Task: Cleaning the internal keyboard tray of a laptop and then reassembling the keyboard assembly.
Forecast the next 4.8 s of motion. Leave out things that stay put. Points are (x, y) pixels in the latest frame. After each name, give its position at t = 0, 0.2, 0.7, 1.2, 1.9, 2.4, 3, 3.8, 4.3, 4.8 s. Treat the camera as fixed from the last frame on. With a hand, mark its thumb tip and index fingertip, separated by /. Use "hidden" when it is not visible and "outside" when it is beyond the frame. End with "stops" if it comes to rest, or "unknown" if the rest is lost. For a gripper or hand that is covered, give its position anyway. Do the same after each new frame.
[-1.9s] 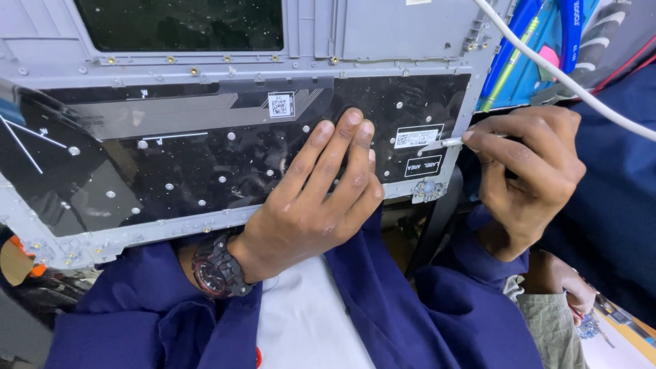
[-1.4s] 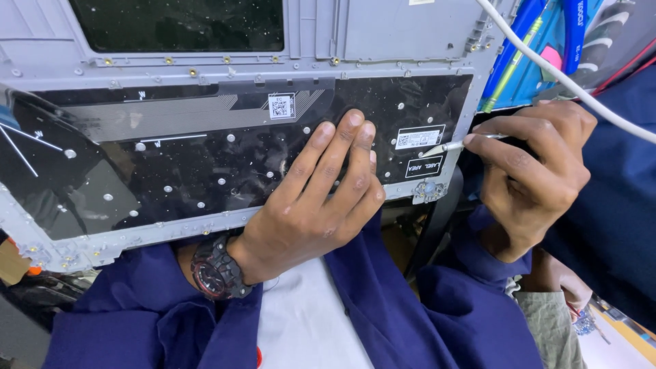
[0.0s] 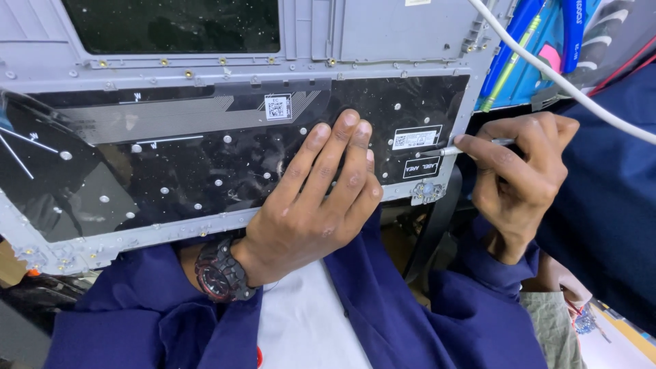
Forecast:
silver craft knife: (461, 149) (456, 183) (462, 146) (469, 186) (462, 148) (461, 146) (475, 159) (432, 197) (425, 197) (436, 199)
left hand: (373, 170)/(370, 148) (372, 161)/(368, 148) (373, 167)/(371, 142) (371, 162)/(370, 145) (371, 164)/(370, 141) (374, 168)/(370, 137) (374, 165)/(371, 142) (374, 159)/(378, 160) stops
right hand: (494, 134)/(454, 144) (469, 164)/(454, 176) (476, 136)/(466, 144) (488, 175)/(476, 179) (488, 135)/(465, 148) (490, 127)/(465, 146) (492, 156)/(477, 148) (438, 203)/(440, 191) (429, 203)/(430, 191) (441, 198)/(447, 188)

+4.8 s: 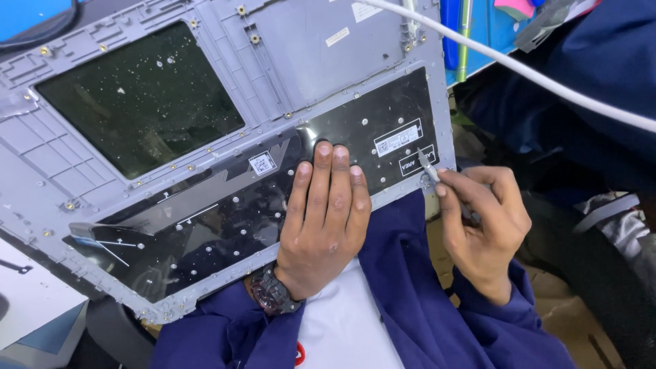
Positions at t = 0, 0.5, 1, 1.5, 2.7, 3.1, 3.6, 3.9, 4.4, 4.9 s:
silver craft knife: (439, 182) (428, 212) (442, 173) (437, 173) (474, 176) (454, 122) (439, 123) (435, 119) (434, 134) (439, 116)
left hand: (353, 174)/(360, 169) (353, 171)/(357, 167) (354, 169)/(359, 166) (356, 170)/(358, 168) (352, 175)/(358, 172) (353, 176)/(352, 179) stops
right hand: (444, 180)/(447, 169) (427, 211)/(426, 200) (462, 178)/(448, 174) (455, 176)/(441, 175) (466, 184)/(484, 170) (473, 104)/(439, 120) (462, 102)/(434, 126) (468, 99)/(433, 124) (455, 112)/(428, 137) (468, 90)/(433, 121)

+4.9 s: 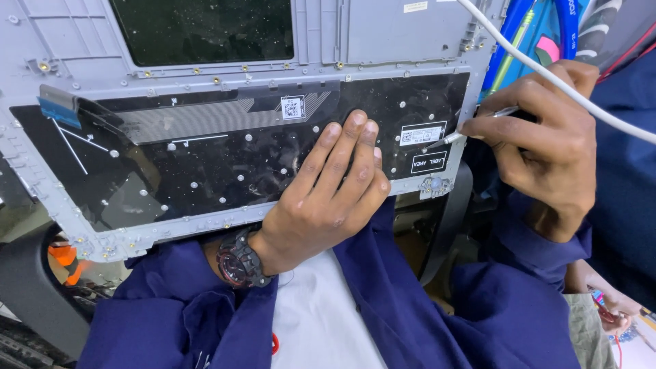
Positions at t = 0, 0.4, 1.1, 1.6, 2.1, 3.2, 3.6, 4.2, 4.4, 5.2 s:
silver craft knife: (469, 130) (469, 143) (468, 131) (472, 130) (476, 150) (484, 156) (493, 178) (490, 259) (495, 241) (478, 157)
left hand: (379, 155)/(371, 163) (382, 165)/(374, 161) (379, 156)/(371, 159) (379, 161)/(374, 157) (379, 160)/(374, 152) (381, 159)/(374, 156) (377, 170)/(383, 174) (418, 265)/(421, 238) (435, 257)/(430, 193) (434, 226)/(400, 208)
right hand: (504, 114)/(464, 133) (488, 126)/(465, 146) (503, 110)/(463, 136) (501, 108)/(468, 134) (493, 135)/(471, 158) (517, 134)/(484, 158) (498, 183)/(496, 164) (495, 261)/(499, 243) (500, 241)/(506, 229) (486, 165)/(483, 148)

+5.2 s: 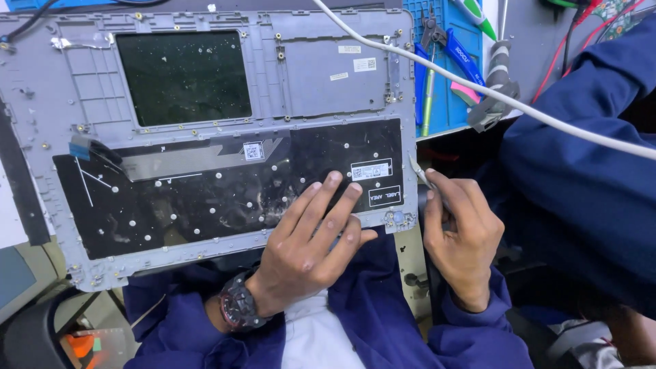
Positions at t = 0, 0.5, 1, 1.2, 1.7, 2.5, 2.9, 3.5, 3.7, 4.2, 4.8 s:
silver craft knife: (427, 181) (430, 189) (447, 201) (429, 201) (430, 192) (420, 203) (404, 207) (402, 222) (402, 219) (402, 218) (437, 204)
left hand: (380, 234)/(353, 224) (362, 218)/(333, 167) (360, 214)/(332, 169) (361, 215)/(333, 168) (389, 242)/(378, 179) (336, 246)/(306, 232) (321, 244)/(299, 224) (317, 233)/(295, 213) (316, 232)/(293, 211) (317, 233)/(297, 211) (316, 241)/(292, 221)
right hand: (436, 189)/(429, 174) (435, 193)/(430, 179) (447, 206)/(449, 189) (433, 205)/(427, 190) (431, 199)/(426, 180) (419, 205)/(418, 193) (406, 202)/(392, 195) (400, 213)/(388, 215) (404, 212)/(389, 212) (402, 211)/(392, 209) (444, 208)/(435, 202)

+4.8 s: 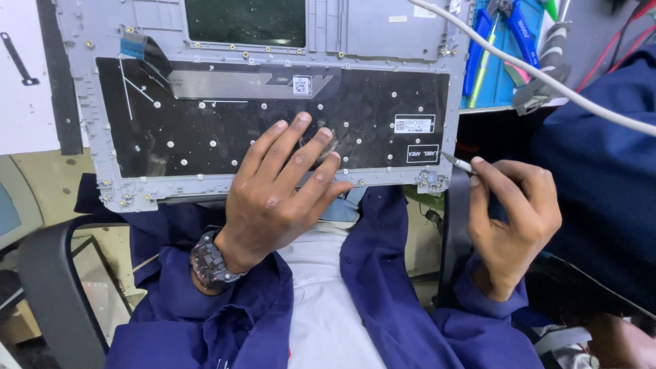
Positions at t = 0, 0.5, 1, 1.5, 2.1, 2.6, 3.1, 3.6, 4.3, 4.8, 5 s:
silver craft knife: (469, 168) (525, 71) outside stops
left hand: (358, 181)/(334, 160) (352, 182)/(334, 161) (348, 180)/(331, 158) (347, 178)/(331, 157) (348, 179)/(330, 161) (358, 186)/(330, 161) (350, 206)/(354, 62) (350, 200)/(339, 64) (348, 195)/(332, 83) (364, 176)/(324, 84) (392, 103)/(325, 81)
right hand: (483, 167)/(476, 160) (531, 69)/(525, 51) outside (496, 55)/(490, 40) (408, 67)/(399, 66) (416, 62)/(404, 69) (422, 64)/(407, 68) (420, 63)/(406, 69) (420, 66)/(410, 75) (407, 62)/(406, 62) (416, 59)/(411, 61)

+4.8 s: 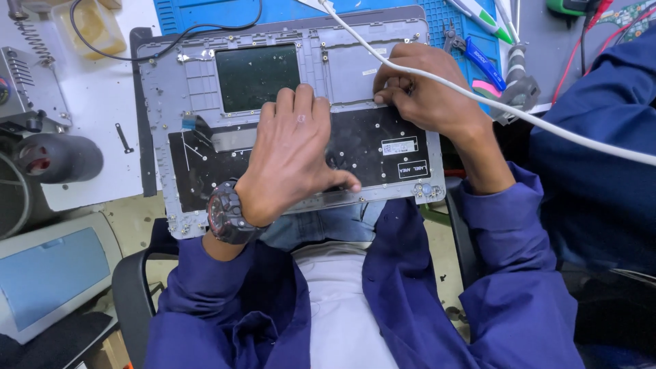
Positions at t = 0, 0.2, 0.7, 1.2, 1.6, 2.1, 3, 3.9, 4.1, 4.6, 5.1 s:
gray laptop top case with black keyboard backing: (297, 118) (294, 118) (295, 119) (294, 120) (295, 121) (298, 120) (289, 123) (288, 124) (287, 124) (287, 125) (287, 131)
left hand: (361, 190)/(315, 121) (367, 126)/(314, 118) (344, 111)/(319, 119) (340, 111)/(319, 119) (343, 114)/(320, 120) (384, 128)/(369, 118) (391, 113)/(362, 116) (408, 125)/(370, 122) (397, 124)/(367, 119) (372, 125)/(346, 124) (364, 128)/(326, 123)
right hand: (381, 95)/(379, 95) (389, 91)/(384, 93) (396, 82)/(384, 91) (376, 86)/(380, 89) (378, 98)/(386, 112) (394, 93)/(390, 96) (403, 92)/(420, 88) (402, 93)/(418, 92) (399, 94)/(415, 89) (401, 96)/(421, 91) (394, 108)/(419, 85)

